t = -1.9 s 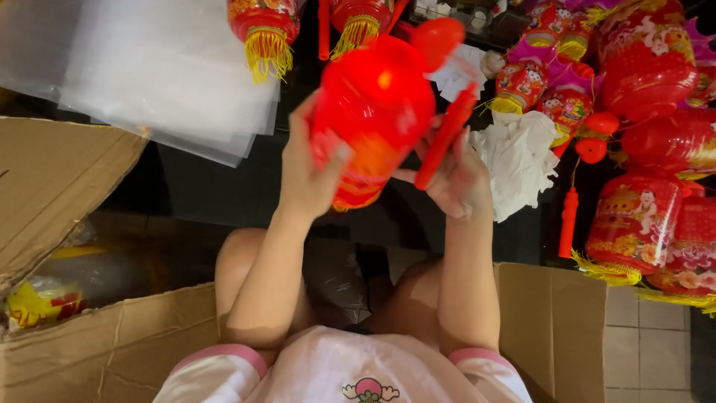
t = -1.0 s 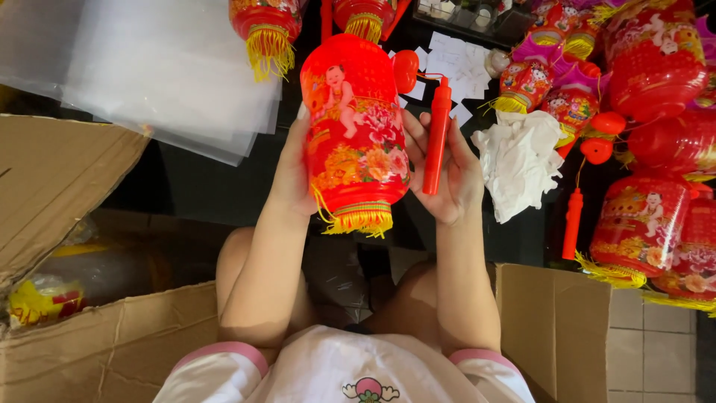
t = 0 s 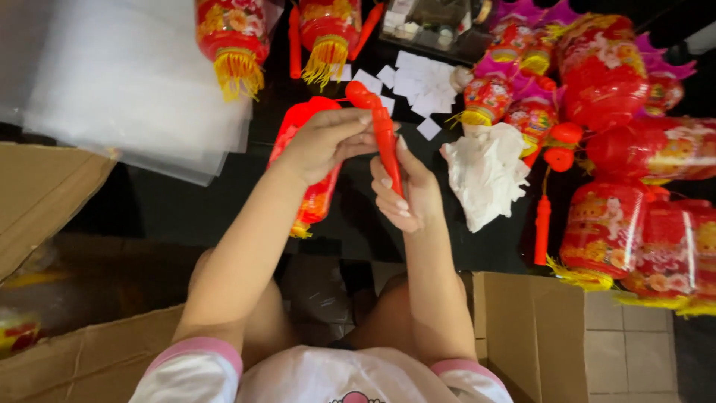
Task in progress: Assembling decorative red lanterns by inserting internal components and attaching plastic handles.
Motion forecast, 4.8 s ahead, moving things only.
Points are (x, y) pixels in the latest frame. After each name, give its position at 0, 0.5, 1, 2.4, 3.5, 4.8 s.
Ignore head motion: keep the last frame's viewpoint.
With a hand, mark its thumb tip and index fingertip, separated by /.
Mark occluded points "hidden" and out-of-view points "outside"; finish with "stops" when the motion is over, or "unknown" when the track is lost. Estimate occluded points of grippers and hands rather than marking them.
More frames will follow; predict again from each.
red plastic handle tube: (387, 151) (369, 143) (360, 140) (368, 145) (365, 163) (418, 165)
left hand: (380, 119)/(388, 114) (366, 122)/(375, 115) (339, 106)/(351, 96) (334, 103)/(341, 92) (356, 118)/(356, 104) (339, 105)/(344, 99)
right hand: (403, 140)/(365, 144) (374, 150)/(360, 151) (374, 153)/(359, 169) (366, 158)/(370, 148) (373, 149)/(346, 182) (406, 165)/(421, 165)

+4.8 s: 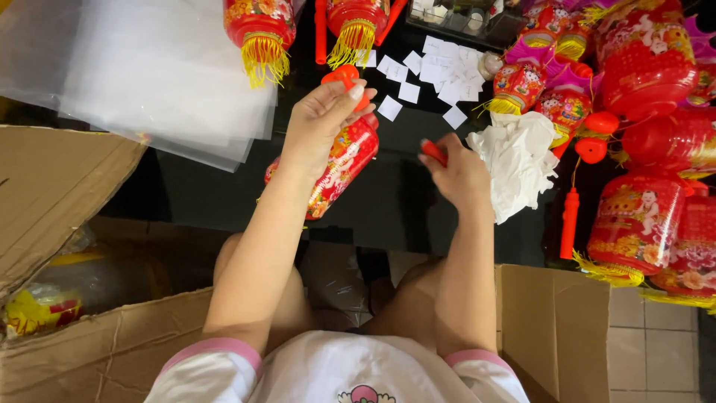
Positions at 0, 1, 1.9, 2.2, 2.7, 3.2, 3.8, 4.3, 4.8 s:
red plastic handle tube: (436, 153) (481, 162) (399, 133) (400, 131) (398, 130) (407, 154) (388, 141) (383, 128) (385, 130)
left hand: (362, 92)/(365, 85) (388, 115)/(383, 100) (365, 90)/(370, 89) (373, 92)/(374, 87) (379, 99)/(376, 84) (380, 106)/(384, 84) (380, 101)/(376, 81) (381, 102)/(380, 80) (377, 105)/(372, 86)
right hand: (424, 153)/(439, 153) (483, 167)/(492, 148) (386, 133)/(391, 113) (386, 129)/(390, 111) (390, 131)/(396, 115) (409, 130)/(396, 135) (394, 130)/(389, 130) (386, 139)/(382, 136) (382, 146)/(387, 125)

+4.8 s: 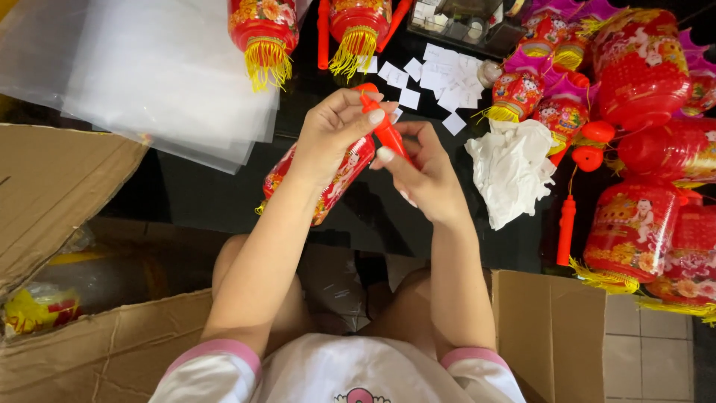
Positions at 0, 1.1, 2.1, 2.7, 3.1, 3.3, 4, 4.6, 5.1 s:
red lantern with yellow tassel: (333, 174) (333, 174) (333, 174) (333, 174) (333, 174) (333, 174) (326, 164) (158, 52) outside
red plastic handle tube: (389, 137) (382, 135) (378, 125) (382, 135) (381, 135) (384, 132) (397, 121) (225, 18) outside
left hand: (382, 112)/(378, 94) (385, 116)/(378, 92) (359, 101)/(360, 76) (352, 96)/(351, 75) (350, 96)/(349, 74) (354, 100)/(356, 79) (354, 205)/(294, 118) (197, 92)/(128, 60) outside
right hand: (386, 153)/(391, 132) (387, 139)/(378, 133) (376, 142)/(383, 121) (373, 144)/(384, 126) (355, 153)/(384, 126) (381, 142)/(378, 130) (403, 127)/(397, 122) (253, 74)/(235, 56) (250, 18)/(253, 0)

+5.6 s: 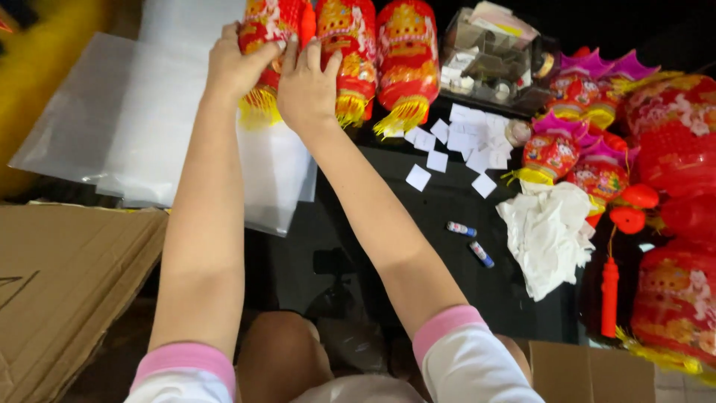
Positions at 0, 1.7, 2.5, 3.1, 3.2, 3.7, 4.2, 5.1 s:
red lantern with yellow tassel: (272, 43) (293, 79) stops
red plastic handle tube: (308, 25) (329, 99) stops
red lantern with yellow tassel: (673, 132) (685, 118) (601, 162) (526, 201) (458, 247) (431, 252) (427, 238) (450, 299)
crumpled white cloth: (545, 235) (545, 235) (545, 235) (545, 235) (545, 235) (549, 230) (493, 221) (481, 211)
left hand: (277, 46)/(241, 25) (379, 266)/(329, 233) outside/(548, 275) (409, 242)/(447, 256) (409, 237)/(466, 257) (431, 275)/(439, 223) (465, 291)/(404, 204) (453, 375)/(460, 257)
right hand: (285, 77)/(293, 37) (660, 152)/outside unknown

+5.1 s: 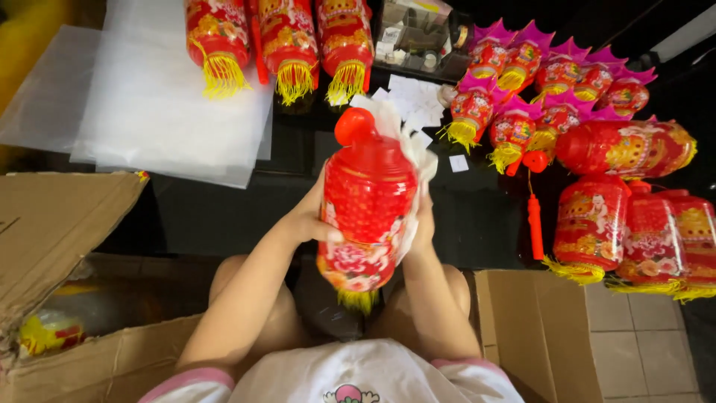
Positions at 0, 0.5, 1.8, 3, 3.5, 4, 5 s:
red lantern with yellow tassel: (367, 210) (359, 182) (388, 192) (353, 200) (351, 192) (344, 183) (326, 155)
crumpled white cloth: (409, 157) (399, 152) (448, 139) (382, 128) (385, 165) (388, 127) (382, 154)
left hand: (352, 246)/(356, 156) (383, 234)/(339, 137) (357, 182)/(374, 161) (386, 227)/(353, 170) (366, 232)/(342, 162) (333, 213)/(343, 152) (282, 144)/(323, 125)
right hand: (427, 181)/(410, 172) (395, 192)/(404, 163) (431, 183)/(443, 153) (364, 180)/(365, 159) (396, 207)/(399, 193) (390, 184)/(383, 171) (397, 184)/(386, 185)

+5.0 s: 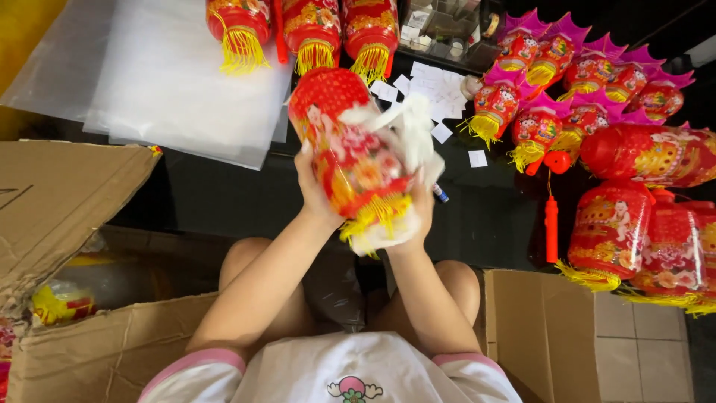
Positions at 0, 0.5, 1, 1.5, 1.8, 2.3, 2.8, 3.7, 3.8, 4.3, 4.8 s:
red lantern with yellow tassel: (349, 143) (330, 132) (307, 124) (397, 170) (388, 184) (410, 186) (374, 166) (363, 142) (383, 134) (366, 143) (375, 140)
crumpled white cloth: (408, 146) (370, 235) (372, 249) (495, 165) (430, 158) (531, 171) (434, 180) (519, 186) stops
left hand: (305, 129)/(347, 111) (288, 138)/(320, 106) (277, 148)/(300, 108) (388, 218)/(364, 148) (400, 216)/(383, 160) (397, 208)/(387, 158) (383, 229)/(363, 149) (368, 165)/(340, 126) (349, 150)/(341, 126) (335, 145)/(331, 131) (350, 144)/(318, 121)
right hand: (419, 178)/(407, 178) (370, 175)/(365, 164) (344, 211)/(354, 214) (469, 192)/(495, 177) (435, 188)/(433, 171) (487, 181)/(497, 166) (427, 177)/(422, 178) (379, 204)/(398, 147) (407, 185)/(421, 141) (364, 189)/(403, 144) (386, 182)/(377, 161)

